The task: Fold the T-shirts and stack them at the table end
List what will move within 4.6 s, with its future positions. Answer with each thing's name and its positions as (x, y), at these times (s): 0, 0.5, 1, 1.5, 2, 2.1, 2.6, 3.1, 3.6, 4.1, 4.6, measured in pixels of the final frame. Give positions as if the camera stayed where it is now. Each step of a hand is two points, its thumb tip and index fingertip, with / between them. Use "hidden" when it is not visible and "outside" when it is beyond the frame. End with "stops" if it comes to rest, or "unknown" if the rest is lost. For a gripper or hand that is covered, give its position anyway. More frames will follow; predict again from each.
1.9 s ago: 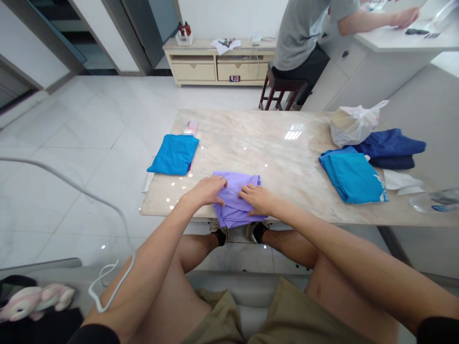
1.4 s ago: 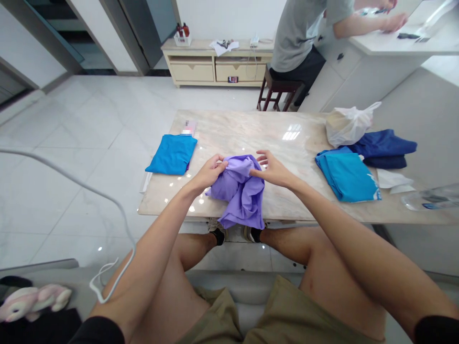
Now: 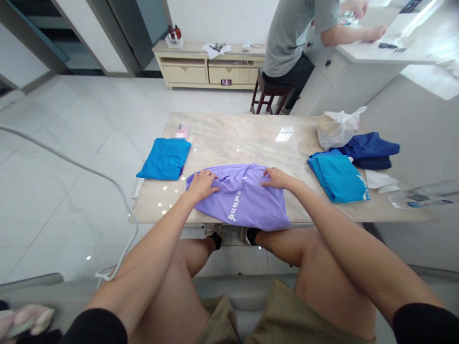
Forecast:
purple T-shirt: (240, 197) (246, 203) (250, 200) (248, 199) (248, 202) (248, 198) (247, 197) (242, 177) (248, 184) (248, 182) (240, 189)
left hand: (218, 189)/(218, 178) (219, 202)/(212, 193) (215, 180)/(207, 173) (210, 174)/(205, 175) (217, 183)/(211, 186) (213, 178)/(210, 177) (211, 203)/(209, 196) (261, 199)/(260, 191) (285, 211)/(285, 208) (266, 194)/(261, 191) (219, 191)/(214, 188)
right hand: (262, 184)/(264, 176) (281, 197)/(279, 187) (282, 196)/(280, 185) (277, 193)/(281, 184) (271, 177)/(271, 175) (275, 169)/(274, 168) (274, 184)/(281, 185) (290, 170)/(293, 167) (281, 179)/(286, 185) (280, 160)/(280, 159) (251, 160)/(249, 164)

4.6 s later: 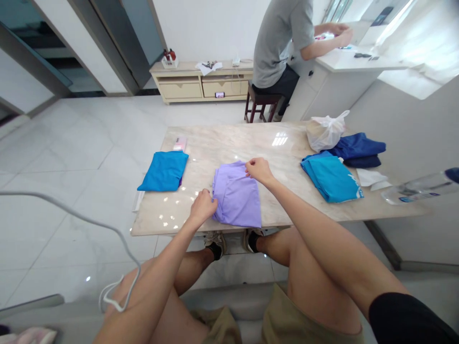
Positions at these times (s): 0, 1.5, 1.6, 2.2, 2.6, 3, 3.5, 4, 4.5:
purple T-shirt: (237, 195) (240, 167) (241, 172) (233, 176) (236, 171) (245, 181) (154, 138) (157, 161) (145, 176)
left hand: (217, 199)/(212, 196) (212, 157)/(203, 153) (213, 155)/(206, 152) (212, 159)/(202, 152) (210, 162)/(200, 155) (168, 155)/(164, 152) (74, 189)/(80, 192) (66, 190)/(70, 193) (65, 192)/(67, 192)
right hand: (246, 167)/(244, 171) (275, 142)/(275, 145) (277, 140)/(278, 146) (248, 169)/(247, 163) (253, 154)/(254, 152) (247, 161)/(249, 159) (171, 129)/(173, 125) (161, 170)/(165, 166) (158, 168)/(153, 159)

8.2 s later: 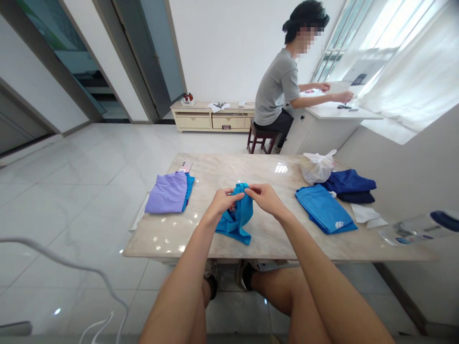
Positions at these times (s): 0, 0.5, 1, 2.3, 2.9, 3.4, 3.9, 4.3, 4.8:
turquoise T-shirt with chest logos: (235, 215) (248, 172) (249, 197) (247, 212) (268, 200) (255, 219) (250, 220) (263, 219) (246, 209)
left hand: (248, 194)/(243, 195) (178, 173)/(178, 175) (178, 180)/(175, 177) (240, 202)/(239, 199) (237, 204)/(235, 205) (248, 193)/(244, 196) (231, 193)/(226, 189) (243, 219)/(240, 217) (209, 176)/(209, 180)
right hand: (244, 188)/(243, 194) (323, 168)/(315, 172) unknown

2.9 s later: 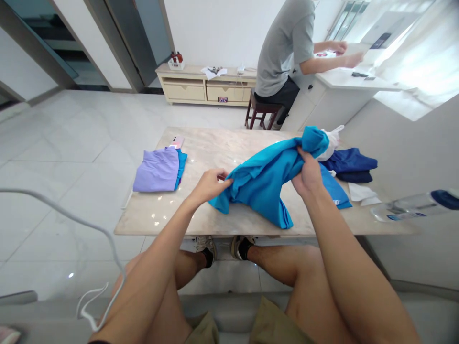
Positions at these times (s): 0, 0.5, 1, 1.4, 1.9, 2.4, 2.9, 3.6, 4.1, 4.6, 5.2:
turquoise T-shirt with chest logos: (265, 179) (252, 197) (246, 198) (260, 198) (243, 187) (240, 208) (229, 235) (231, 202) (231, 215) (251, 254) (247, 247)
left hand: (233, 182)/(231, 183) (246, 170)/(241, 173) (226, 170)/(220, 166) (239, 198)/(236, 196) (201, 151)/(201, 155) (205, 207)/(205, 202) (195, 192)/(194, 192) (181, 169)/(180, 173) (159, 176)/(154, 185) (141, 242)/(149, 234) (78, 251)/(108, 231)
right hand: (295, 148)/(292, 150) (247, 186)/(246, 165) (257, 161)/(257, 164) (278, 149)/(279, 152) (276, 160)/(275, 160) (260, 188)/(261, 186) (246, 218)/(246, 216) (269, 166)/(275, 172) unknown

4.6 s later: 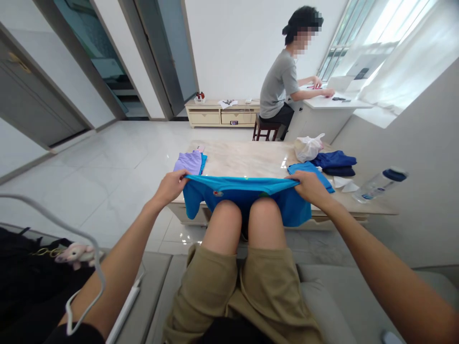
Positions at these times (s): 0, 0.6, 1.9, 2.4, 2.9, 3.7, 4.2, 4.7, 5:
turquoise T-shirt with chest logos: (245, 194) (241, 180) (241, 188) (241, 189) (238, 181) (241, 181) (242, 183) (240, 170) (241, 171)
left hand: (190, 177)/(192, 179) (174, 166)/(180, 166) (224, 181)/(222, 174) (226, 165)/(224, 160) (225, 175)/(224, 168) (216, 185)/(215, 187) (220, 177)/(216, 171) (222, 173)/(218, 165) (220, 175)/(216, 169)
right hand: (296, 185)/(283, 181) (305, 166)/(297, 160) (256, 181)/(261, 175) (254, 166)/(259, 161) (253, 178)/(254, 171) (272, 192)/(274, 186) (270, 180)/(274, 174) (260, 176)/(264, 170) (262, 180)/(266, 174)

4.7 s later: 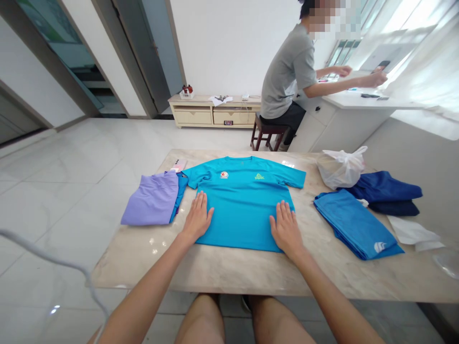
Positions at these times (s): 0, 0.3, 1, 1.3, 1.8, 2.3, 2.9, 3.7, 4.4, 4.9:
turquoise T-shirt with chest logos: (241, 203) (243, 204) (244, 220) (241, 216) (241, 211) (241, 223) (242, 223) (249, 233) (248, 234) (246, 236)
left hand: (213, 208)/(207, 193) (210, 212)/(204, 199) (204, 239)/(198, 226) (210, 223)/(203, 208) (207, 217)/(202, 204) (202, 246)/(196, 229) (207, 236)/(204, 218) (212, 247)/(210, 228) (217, 246)/(215, 228) (233, 217)/(232, 202)
right hand: (273, 215)/(278, 201) (276, 220)/(281, 207) (309, 248)/(302, 237) (268, 229)/(270, 212) (269, 223)/(271, 208) (276, 251)/(276, 232) (281, 246)/(283, 226) (288, 251)/(287, 233) (281, 251)/(284, 234) (256, 216)/(258, 201)

